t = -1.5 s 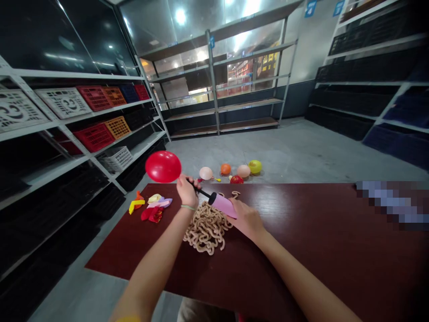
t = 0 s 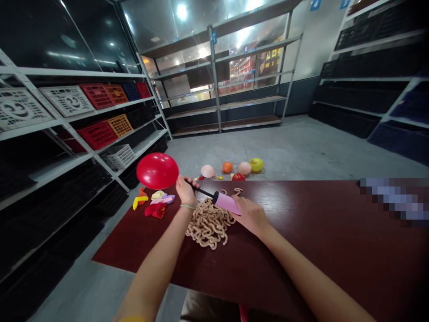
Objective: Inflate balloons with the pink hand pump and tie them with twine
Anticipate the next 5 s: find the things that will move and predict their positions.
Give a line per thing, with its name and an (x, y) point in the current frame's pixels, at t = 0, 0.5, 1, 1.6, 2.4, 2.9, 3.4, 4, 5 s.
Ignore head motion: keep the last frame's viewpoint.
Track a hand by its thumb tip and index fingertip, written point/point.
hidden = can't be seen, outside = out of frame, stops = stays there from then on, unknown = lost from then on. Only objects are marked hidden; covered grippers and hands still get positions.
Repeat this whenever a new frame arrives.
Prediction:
inflated red balloon: (158, 171) (183, 162) (158, 161) (157, 152) (169, 162) (154, 176) (188, 170) (223, 180) (244, 179)
pink hand pump with black nozzle: (220, 199) (224, 197) (216, 196) (217, 197) (215, 203) (208, 203) (210, 201) (205, 199) (205, 199)
left hand: (184, 175)/(185, 180) (201, 176)/(204, 182) (186, 170)/(189, 176) (183, 168)/(187, 174) (188, 179)/(192, 182) (178, 187)/(184, 193) (198, 192)/(203, 203) (215, 204)/(214, 212) (221, 201)/(220, 212)
right hand: (234, 210)/(232, 199) (234, 207)/(235, 195) (233, 208)/(233, 196) (233, 208)/(233, 196) (232, 210)/(233, 197) (230, 209)/(229, 197) (233, 204)/(231, 196) (230, 209)/(218, 205) (236, 204)/(224, 194)

